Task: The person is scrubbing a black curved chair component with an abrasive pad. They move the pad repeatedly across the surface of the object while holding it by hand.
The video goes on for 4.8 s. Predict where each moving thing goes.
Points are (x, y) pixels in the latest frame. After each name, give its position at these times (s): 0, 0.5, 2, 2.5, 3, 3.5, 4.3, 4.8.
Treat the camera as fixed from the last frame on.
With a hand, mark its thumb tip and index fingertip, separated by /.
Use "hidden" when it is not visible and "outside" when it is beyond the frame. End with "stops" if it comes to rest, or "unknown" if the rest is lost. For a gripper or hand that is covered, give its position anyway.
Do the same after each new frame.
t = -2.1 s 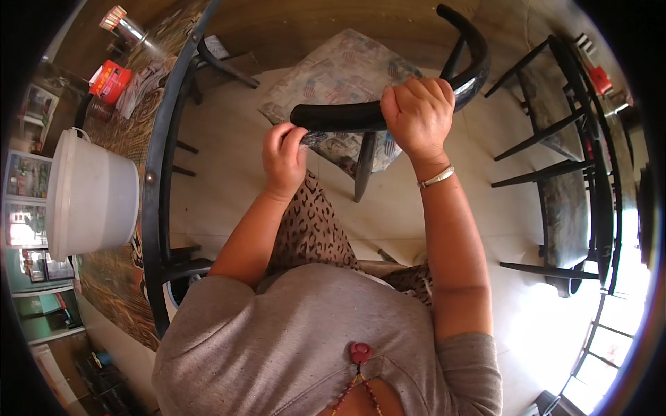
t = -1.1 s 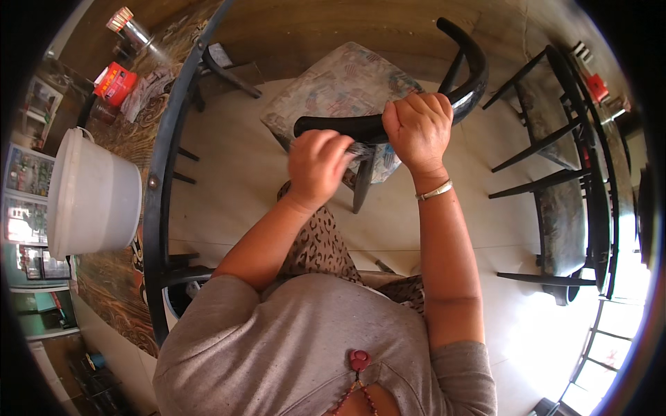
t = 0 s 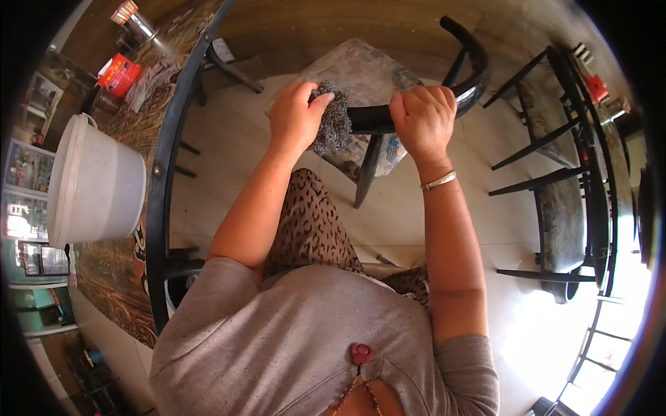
steel wool scouring pad: (331, 120) (409, 165) (456, 85) (459, 77) (435, 87) (433, 113) (485, 77) (416, 87)
chair with black curved backrest and patterned seat: (381, 118) (398, 114) (407, 117) (415, 114) (405, 112) (409, 108) (426, 104) (408, 106)
left hand: (334, 96)/(318, 89) (411, 157)/(402, 148) (398, 98)/(379, 114) (395, 98)/(376, 111) (388, 95)/(371, 106) (386, 93)/(368, 100) (389, 92)/(369, 100) (383, 92)/(369, 98)
right hand: (397, 93)/(405, 106) (393, 188)/(425, 148) (457, 72)/(465, 68) (453, 75)/(464, 68) (425, 91)/(435, 83) (415, 111)/(450, 101) (482, 74)/(487, 74) (409, 89)/(422, 76)

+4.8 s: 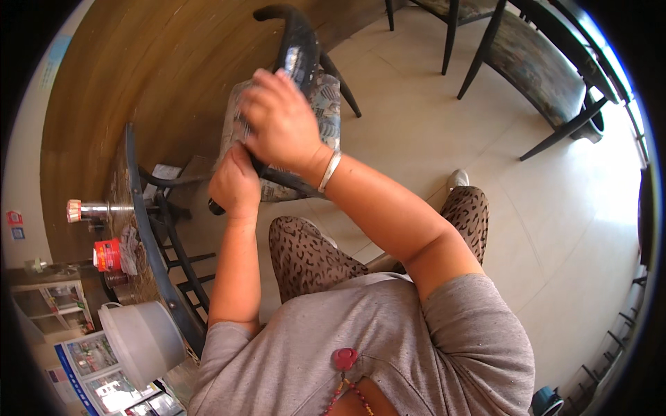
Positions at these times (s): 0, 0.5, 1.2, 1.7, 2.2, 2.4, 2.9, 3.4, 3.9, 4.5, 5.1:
steel wool scouring pad: (248, 120) (269, 153) (271, 82) (331, 139) (247, 198) (258, 199) (262, 187) (314, 181) (320, 119) (275, 85) (260, 99)
chair with black curved backrest and patterned seat: (273, 127) (264, 143) (273, 138) (259, 137) (237, 149) (224, 166) (222, 166) (235, 150) (251, 154) (252, 161) (255, 152)
left hand: (238, 144)/(243, 150) (216, 141)/(246, 131) (287, 155)/(252, 137) (239, 188)/(213, 168) (227, 188)/(202, 172) (228, 186)/(205, 172) (229, 180)/(206, 166) (229, 185)/(205, 169) (260, 178)/(231, 165) (274, 167)/(246, 158) (272, 167)/(244, 155)
right hand: (244, 126)/(243, 106) (272, 151)/(250, 132) (266, 90)/(272, 75) (316, 132)/(315, 123) (239, 215)/(240, 182) (248, 210)/(248, 190) (251, 204)/(256, 186) (306, 189)/(312, 175) (303, 117)/(305, 103) (260, 97)/(260, 75) (251, 104)/(266, 91)

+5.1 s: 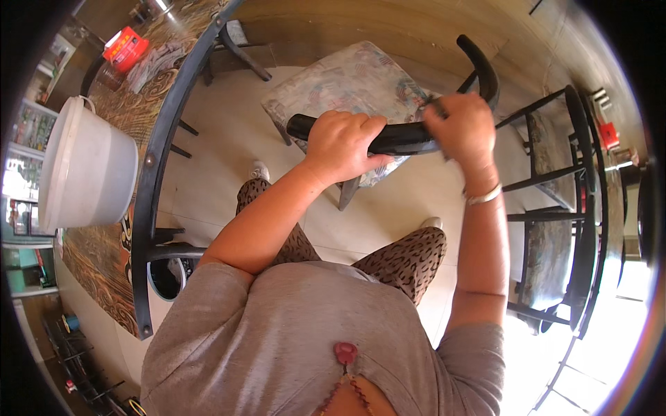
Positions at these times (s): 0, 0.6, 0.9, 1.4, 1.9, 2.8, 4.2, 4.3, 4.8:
steel wool scouring pad: (436, 112) (447, 110) (399, 124) (488, 99) (496, 97) hidden hidden (473, 118) (491, 113)
chair with black curved backrest and patterned seat: (390, 135) (394, 139) (393, 134) (445, 133) (453, 124) (443, 126) (386, 142) (384, 146) (395, 157)
left hand: (386, 159)/(381, 127) (388, 161)/(382, 126) (385, 157)/(377, 126) (460, 153)/(449, 109) (455, 147)/(448, 103) (440, 141)/(448, 107) (469, 147)/(457, 136) (468, 148)/(459, 139) (473, 151)/(470, 153)
right hand: (429, 107)/(443, 112) (441, 104)/(455, 98) (390, 124)/(409, 118) (481, 91)/(492, 91) (497, 91)/(498, 91) (467, 94)/(468, 89) (482, 86)/(487, 96) (470, 106)/(475, 113) (491, 105)/(496, 107)

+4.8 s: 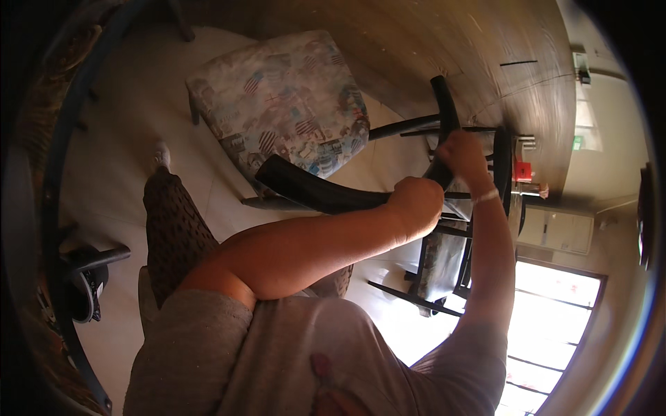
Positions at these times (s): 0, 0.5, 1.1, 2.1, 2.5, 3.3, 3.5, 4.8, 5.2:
steel wool scouring pad: (439, 156) (428, 165) hidden (394, 155) (405, 146) (381, 161) (403, 141) (361, 163) (373, 167)
chair with black curved backrest and patterned seat: (343, 190) (335, 186) (350, 179) (377, 164) (384, 163) (386, 162) (392, 161) (369, 159) (374, 159)
left hand: (427, 206)/(422, 205) (419, 202)/(417, 197) (403, 198)/(411, 180) (410, 170)/(387, 123) (400, 154)/(387, 137) (401, 156)/(389, 138) (404, 156)/(390, 139) (401, 143)/(388, 113) (395, 151)/(399, 118)
right hand: (443, 150)/(445, 151) (431, 153)/(434, 155) (444, 144)/(448, 136) (360, 161)/(399, 155) (400, 147)/(413, 145) (385, 154)/(388, 156) (410, 137)/(407, 135) (373, 157)/(370, 158) (359, 169)/(377, 167)

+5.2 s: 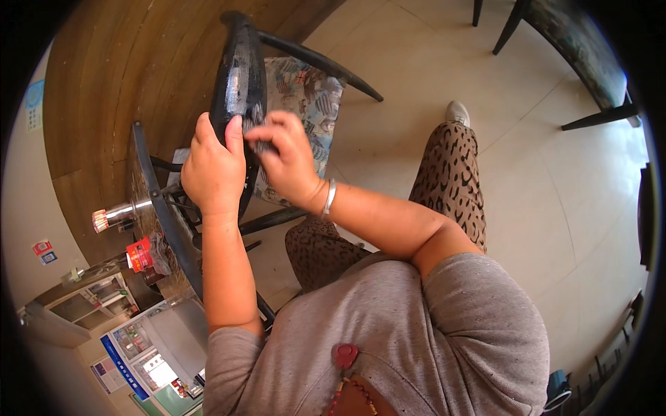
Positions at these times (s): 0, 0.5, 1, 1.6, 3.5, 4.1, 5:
steel wool scouring pad: (258, 135) (264, 118) (261, 165) (257, 90) (250, 29) (233, 47) hidden
chair with black curved backrest and patterned seat: (248, 135) (247, 125) (247, 126) (242, 127) (249, 115) (245, 122) (237, 125)
left hand: (235, 118)/(206, 115) (255, 149)/(205, 98) (231, 120)/(203, 94) (230, 114)/(205, 93) (238, 111)/(212, 99) (245, 115)/(211, 97) (251, 132)/(198, 95)
right hand: (256, 152)/(252, 137) (261, 125)/(258, 112) (250, 169)/(261, 156) (259, 107)/(260, 90) (251, 35)/(253, 27) (248, 58)/(242, 50) (253, 151)/(238, 146)

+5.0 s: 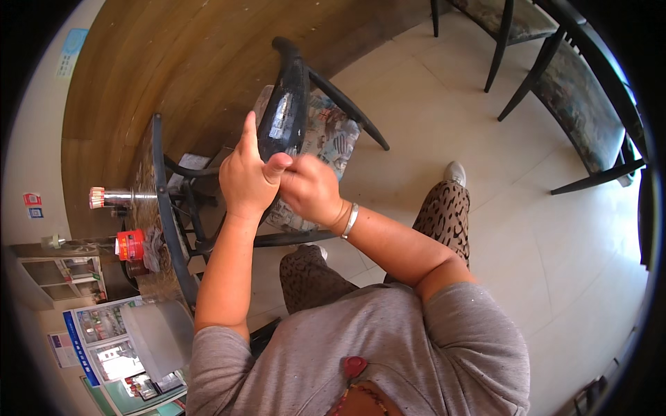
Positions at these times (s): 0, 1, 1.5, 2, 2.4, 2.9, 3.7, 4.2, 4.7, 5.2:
steel wool scouring pad: hidden (260, 210) (278, 211) (295, 69) (291, 81) (302, 59) (305, 105) (313, 67) (314, 109) (309, 108)
chair with black curved backrest and patterned seat: (279, 151) (276, 169) (279, 168) (268, 184) (265, 195) (269, 197) (277, 176) (285, 157) (286, 155) (282, 149)
left hand: (293, 161)/(247, 113) (253, 123)/(262, 119) (299, 153)/(262, 114) (305, 147)/(277, 113) (303, 141)/(278, 118) (300, 132)/(283, 116) (287, 136)/(274, 127) (287, 125)/(264, 121) (274, 123)/(254, 115) (274, 123)/(252, 113)
right hand: (282, 177)/(272, 169) (268, 223)/(254, 217) (292, 222)/(278, 220) (295, 73)/(294, 64) (281, 79)/(285, 69) (293, 60)/(299, 49) (299, 113)/(306, 104) (309, 72)/(316, 72) (308, 105)/(320, 100) (308, 105)/(318, 100)

